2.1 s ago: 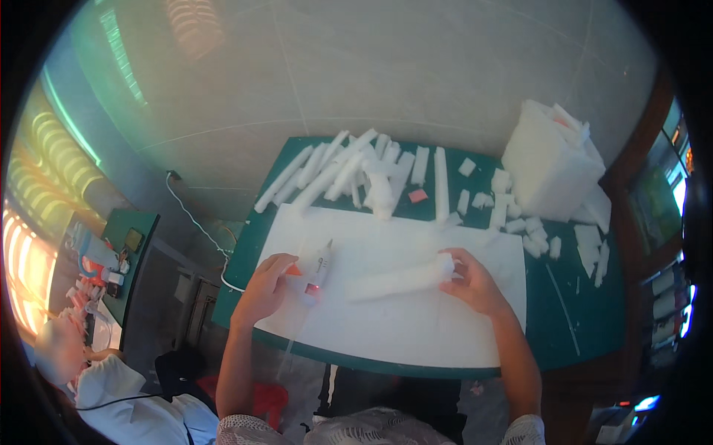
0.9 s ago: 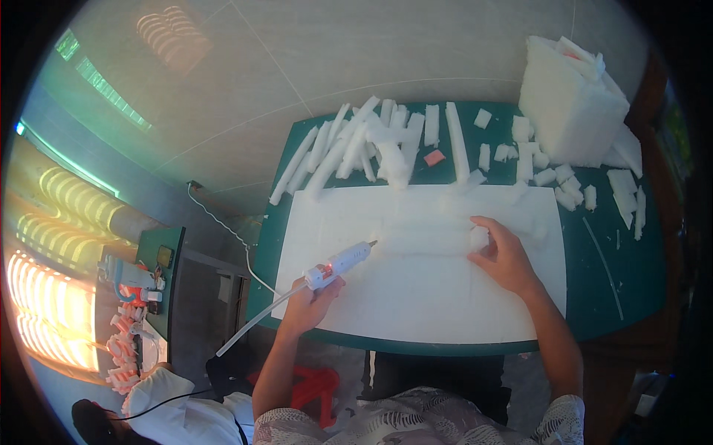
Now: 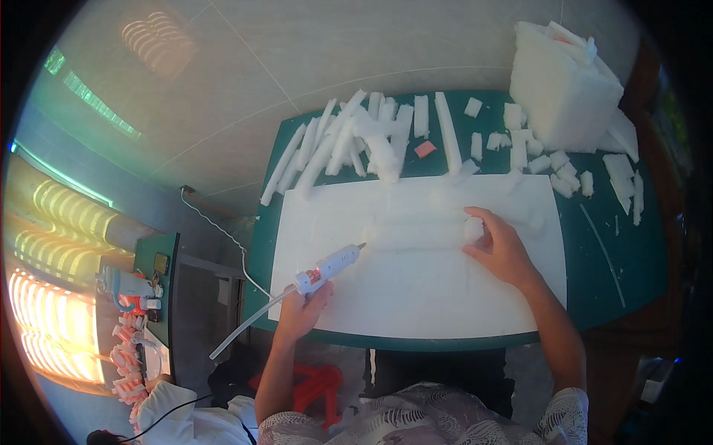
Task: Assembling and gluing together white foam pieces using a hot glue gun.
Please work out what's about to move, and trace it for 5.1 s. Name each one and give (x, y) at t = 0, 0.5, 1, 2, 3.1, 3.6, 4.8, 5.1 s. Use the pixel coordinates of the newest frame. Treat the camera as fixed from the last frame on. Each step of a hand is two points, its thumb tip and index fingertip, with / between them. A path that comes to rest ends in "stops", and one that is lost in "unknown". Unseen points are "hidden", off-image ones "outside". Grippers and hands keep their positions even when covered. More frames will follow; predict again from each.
white hot glue gun: (326, 270) (326, 261) (331, 260) (359, 257) stops
small white foam block: hidden hidden hidden (421, 210) (357, 235) (362, 236) stops
left hand: (327, 285)/(327, 287) (310, 284)/(312, 259) (389, 240)/(402, 218) (420, 226)/(422, 198) (355, 247)/(360, 228) (361, 245)/(366, 228) stops

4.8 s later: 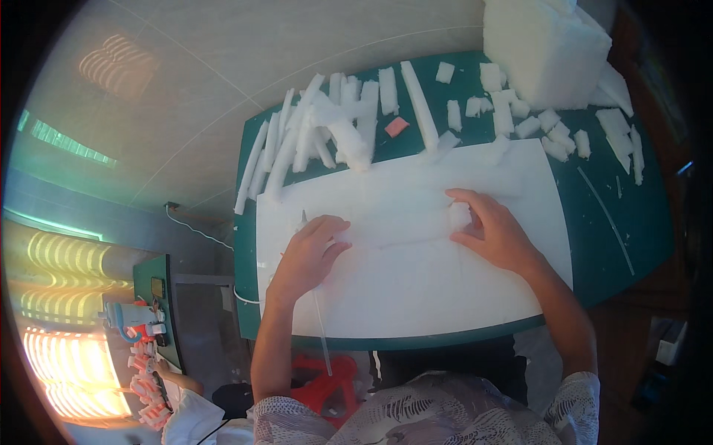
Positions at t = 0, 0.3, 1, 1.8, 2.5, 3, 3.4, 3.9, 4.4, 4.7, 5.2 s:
small white foam block: (342, 236) (343, 232) (326, 225) (323, 228) (319, 234) (315, 235) (327, 238) (341, 235) (345, 237) (345, 238) (336, 233)
left hand: (345, 245)/(345, 226) (347, 244)/(347, 223) (338, 247)/(323, 211) (323, 227)/(318, 217) (322, 246)/(314, 219) (323, 249)/(311, 225) (335, 254)/(326, 228) (347, 250)/(340, 228) (352, 253)/(345, 231) (350, 252)/(344, 233) (338, 255)/(335, 219)

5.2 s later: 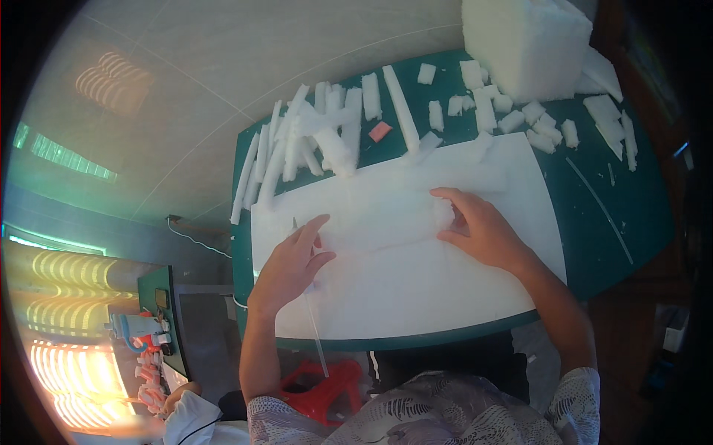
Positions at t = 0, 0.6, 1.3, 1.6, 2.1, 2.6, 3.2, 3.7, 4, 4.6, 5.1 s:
white hot glue gun: (296, 228) (296, 228) (296, 228) (296, 228) (296, 228) (296, 228) (300, 260) (319, 295) (324, 292) stops
left hand: (329, 259)/(325, 224) (336, 255)/(335, 233) (339, 254)/(340, 233) (340, 253)/(339, 231) (338, 259)/(334, 222) (282, 271)/(281, 264) (290, 286)/(288, 264) (327, 302)/(321, 287) stops

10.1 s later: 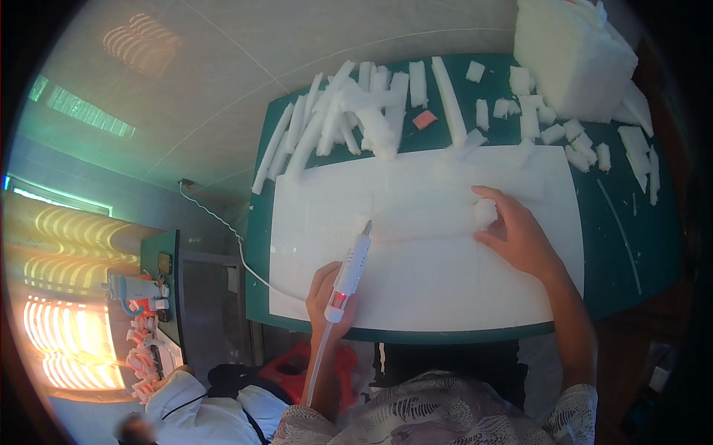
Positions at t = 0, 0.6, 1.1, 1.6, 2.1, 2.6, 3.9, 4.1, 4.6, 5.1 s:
white hot glue gun: (349, 276) (349, 276) (348, 276) (340, 275) (332, 273) (328, 271) (316, 264) stops
left hand: (351, 288)/(346, 266) (349, 289)/(345, 266) (350, 288)/(346, 266) (346, 291)/(343, 273) (343, 292)/(340, 277) (342, 293)/(337, 270) (322, 294)/(332, 274) (323, 294)/(333, 275) (324, 293)/(331, 267) (324, 292)/(330, 264)

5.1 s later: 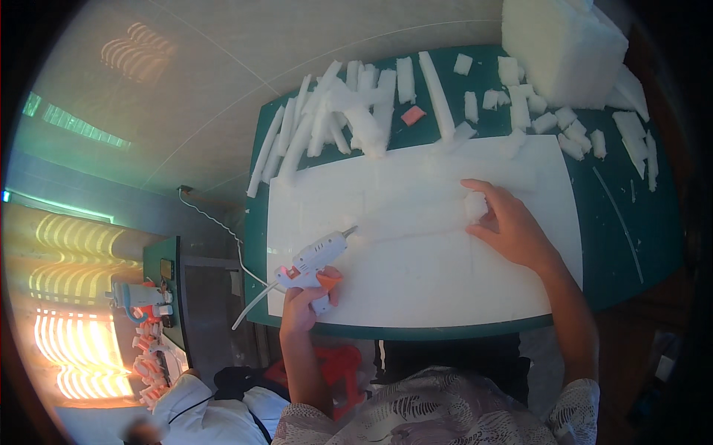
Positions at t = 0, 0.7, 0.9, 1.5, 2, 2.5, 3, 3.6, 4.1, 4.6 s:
white hot glue gun: (313, 263) (313, 261) (313, 261) (314, 261) (314, 260) (314, 260) (314, 261) (314, 260) (306, 259) (297, 259)
left hand: (320, 291)/(326, 263) (321, 292)/(324, 262) (321, 292)/(324, 263) (320, 290)/(329, 270) (320, 291)/(331, 274) (320, 291)/(331, 274) (320, 291)/(331, 274) (321, 290)/(330, 272) (313, 290)/(324, 269) (302, 290)/(319, 274)

